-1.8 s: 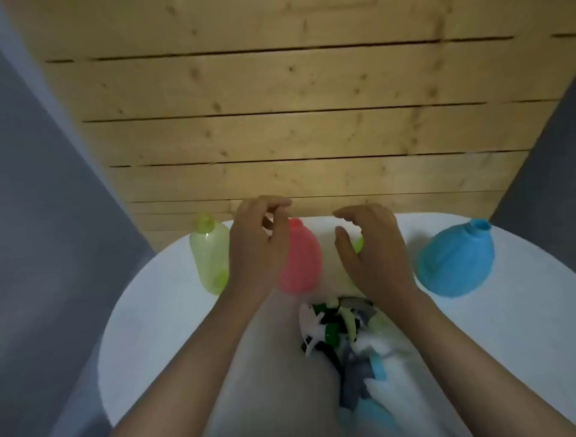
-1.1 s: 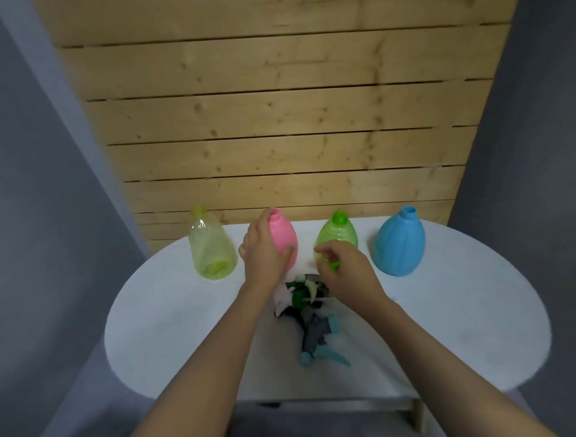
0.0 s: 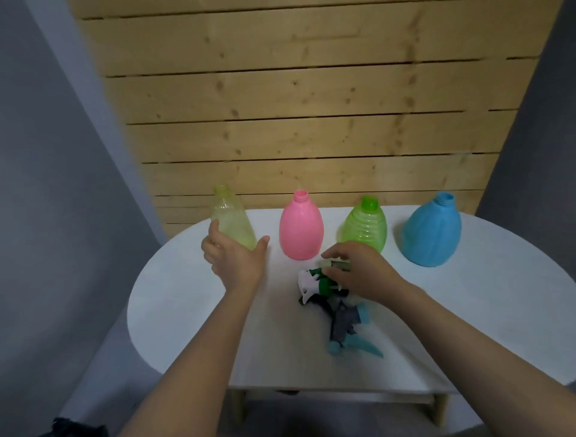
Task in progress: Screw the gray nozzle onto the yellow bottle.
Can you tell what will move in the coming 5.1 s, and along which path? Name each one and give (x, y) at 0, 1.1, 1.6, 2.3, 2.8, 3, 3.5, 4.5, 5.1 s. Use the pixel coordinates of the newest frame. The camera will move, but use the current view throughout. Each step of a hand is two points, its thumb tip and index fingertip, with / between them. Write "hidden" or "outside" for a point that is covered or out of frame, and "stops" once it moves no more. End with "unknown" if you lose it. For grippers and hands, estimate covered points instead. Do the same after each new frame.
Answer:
translucent yellow bottle: (232, 222) (263, 239) (271, 249) (292, 260) (304, 259) (309, 256) (302, 257) (279, 259) (283, 256)
gray spray nozzle with pale green trigger: (337, 266) (340, 266) (341, 267) (359, 241) (368, 222) (376, 212) (404, 161) (444, 143) (413, 158)
left hand: (268, 237)/(216, 222) (285, 251)/(246, 232) (291, 267)/(253, 240) (310, 285)/(274, 249) (325, 289)/(289, 249) (328, 283)/(294, 245) (310, 287)/(292, 238) (288, 290)/(267, 241) (294, 286)/(270, 236)
right hand: (323, 265)/(321, 251) (335, 273)/(338, 256) (345, 279)/(347, 255) (364, 257)/(367, 228) (380, 234)/(379, 200) (394, 218)/(390, 189) (412, 186)/(432, 148) (425, 161)/(455, 156) (400, 178)/(428, 170)

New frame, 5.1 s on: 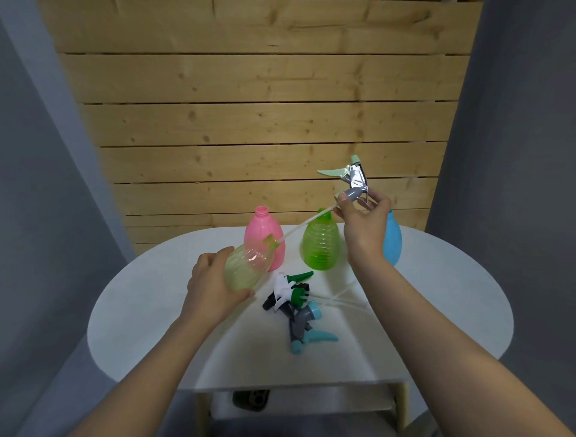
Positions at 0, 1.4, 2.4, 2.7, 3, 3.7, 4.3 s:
translucent yellow bottle: (247, 268) (273, 258) (274, 273) (272, 273) (262, 274) (240, 262) (241, 264)
gray spray nozzle with pale green trigger: (354, 178) (317, 206) (297, 206) (297, 210) (289, 211) (299, 233) (293, 232)
left hand: (254, 292)/(233, 247) (286, 278)/(263, 238) (300, 288)/(264, 212) (294, 288)/(274, 217) (281, 283)/(264, 216) (245, 282)/(270, 227) (252, 283)/(263, 229)
right hand: (341, 193)/(365, 187) (298, 224)/(300, 218) (283, 222)/(280, 222) (281, 224)/(279, 223) (292, 221)/(295, 225) (305, 223)/(298, 224) (308, 243)/(295, 222)

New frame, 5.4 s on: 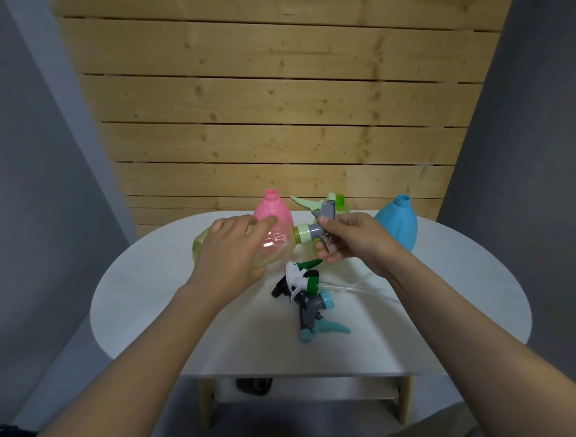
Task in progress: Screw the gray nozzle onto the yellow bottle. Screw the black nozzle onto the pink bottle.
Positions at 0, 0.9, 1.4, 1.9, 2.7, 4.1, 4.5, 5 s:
translucent yellow bottle: (256, 241) (260, 228) (266, 229) (272, 233) (269, 231) (237, 244) (208, 227) (209, 222)
gray spray nozzle with pale green trigger: (324, 217) (343, 210) (346, 209) (348, 215) (351, 205) (266, 173) (192, 168) (194, 170)
left hand: (258, 276)/(268, 223) (252, 220)/(225, 197) (258, 231)/(227, 193) (263, 253)/(245, 197) (242, 209)/(259, 213) (252, 260)/(234, 226) (230, 239)/(201, 223) (229, 238)/(191, 214)
right hand: (317, 219)/(315, 234) (338, 210)/(330, 222) (342, 207)/(334, 222) (347, 209)/(339, 224) (349, 204)/(338, 217) (287, 198)/(286, 184) (267, 224)/(264, 214) (279, 233)/(274, 223)

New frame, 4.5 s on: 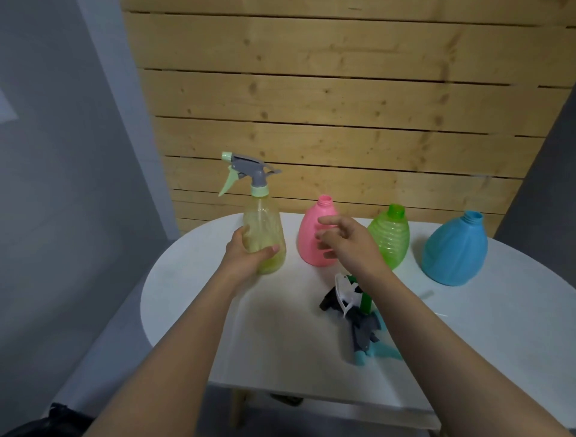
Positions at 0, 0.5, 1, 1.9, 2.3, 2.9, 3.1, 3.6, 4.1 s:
black spray nozzle: (331, 301) (331, 301) (331, 301) (331, 301) (347, 291) (310, 276) (285, 258) (294, 246) (326, 241)
white spray nozzle with green trigger: (349, 294) (349, 294) (349, 294) (364, 289) (366, 291) (368, 287) (362, 292) (360, 298) (360, 298)
left hand: (278, 245)/(247, 224) (275, 243)/(237, 215) (281, 244)/(255, 220) (326, 303)/(327, 287) (342, 294)/(336, 279) (289, 276)/(287, 268) (264, 257)/(261, 248) (271, 240)/(270, 226) (305, 233)/(305, 215)
right hand: (322, 234)/(318, 222) (332, 243)/(326, 232) (354, 256)/(347, 251) (382, 296)/(387, 292) (382, 296)/(386, 291) (380, 290)/(387, 285) (374, 301)/(383, 293) (349, 263)/(346, 247) (342, 253)/(339, 245)

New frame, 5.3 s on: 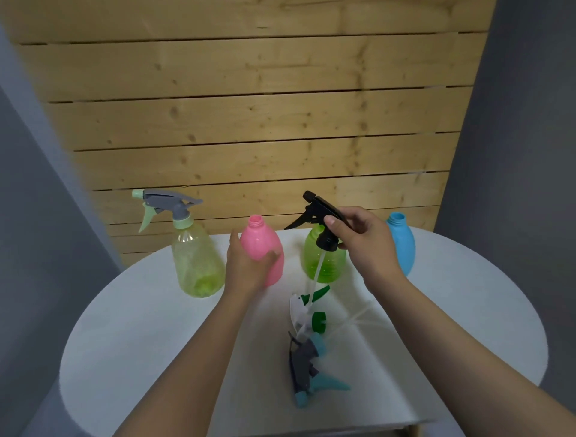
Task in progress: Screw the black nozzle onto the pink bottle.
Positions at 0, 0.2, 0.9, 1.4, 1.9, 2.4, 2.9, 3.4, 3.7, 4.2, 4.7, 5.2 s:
pink bottle: (262, 250) (265, 250) (251, 277) (249, 273) (273, 269) (270, 272) (256, 269) (261, 274) (265, 275) (257, 276) (264, 273) (269, 274)
black spray nozzle: (321, 216) (326, 211) (358, 195) (352, 197) (316, 219) (323, 239) (306, 245) (321, 274) (319, 273) (302, 262) (315, 245) (319, 246)
left hand: (277, 250)/(240, 228) (280, 255)/(254, 229) (263, 297)/(242, 249) (261, 292)/(239, 246) (290, 293)/(268, 236) (286, 297)/(271, 242) (271, 294)/(254, 239) (273, 302)/(259, 246) (275, 302)/(263, 247) (267, 299)/(256, 248) (274, 300)/(261, 248) (280, 299)/(267, 249)
right hand: (324, 217)/(327, 211) (332, 213)/(336, 207) (365, 203)/(369, 199) (358, 205)/(362, 205) (321, 226)/(329, 226) (305, 254)/(315, 237) (311, 258)/(314, 225) (313, 255)/(307, 268) (311, 254)/(318, 241) (324, 272)/(307, 262) (323, 238)/(325, 260) (325, 231)/(326, 259)

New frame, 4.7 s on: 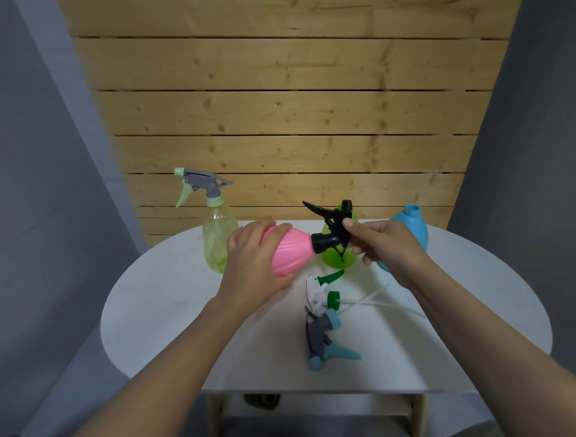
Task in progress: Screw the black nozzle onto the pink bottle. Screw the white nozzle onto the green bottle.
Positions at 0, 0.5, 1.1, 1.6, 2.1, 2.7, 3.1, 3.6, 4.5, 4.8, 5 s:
pink bottle: (286, 250) (291, 251) (301, 266) (297, 253) (281, 242) stops
green ribbed bottle: (339, 241) (339, 241) (339, 241) (339, 241) (339, 241) (339, 241) (339, 241) (339, 241) (336, 235) (327, 238) (330, 240)
black spray nozzle: (336, 225) (338, 227) (333, 214) (325, 202) (272, 191) stops
white spray nozzle with green trigger: (320, 294) (320, 294) (320, 294) (320, 294) (320, 294) (320, 294) (319, 293) (322, 291) (278, 255) (257, 254) (233, 256)
left hand: (295, 274)/(285, 227) (300, 274)/(291, 228) (318, 296)/(299, 238) (317, 279)/(283, 225) (298, 248)/(261, 223) (300, 251)/(260, 221) (308, 280)/(304, 274) (310, 284)/(307, 286) (274, 253)/(278, 258) (251, 251)/(255, 252) (226, 250)/(234, 251)
right hand: (343, 219)/(343, 240) (345, 214)/(344, 240) (339, 215)/(335, 224) (334, 208)/(330, 209) (304, 225)/(293, 221) (306, 237)/(303, 228) (333, 281)/(329, 269) (328, 298)/(323, 286) (324, 239)/(353, 214) (318, 239)/(340, 214) (322, 239)/(338, 206)

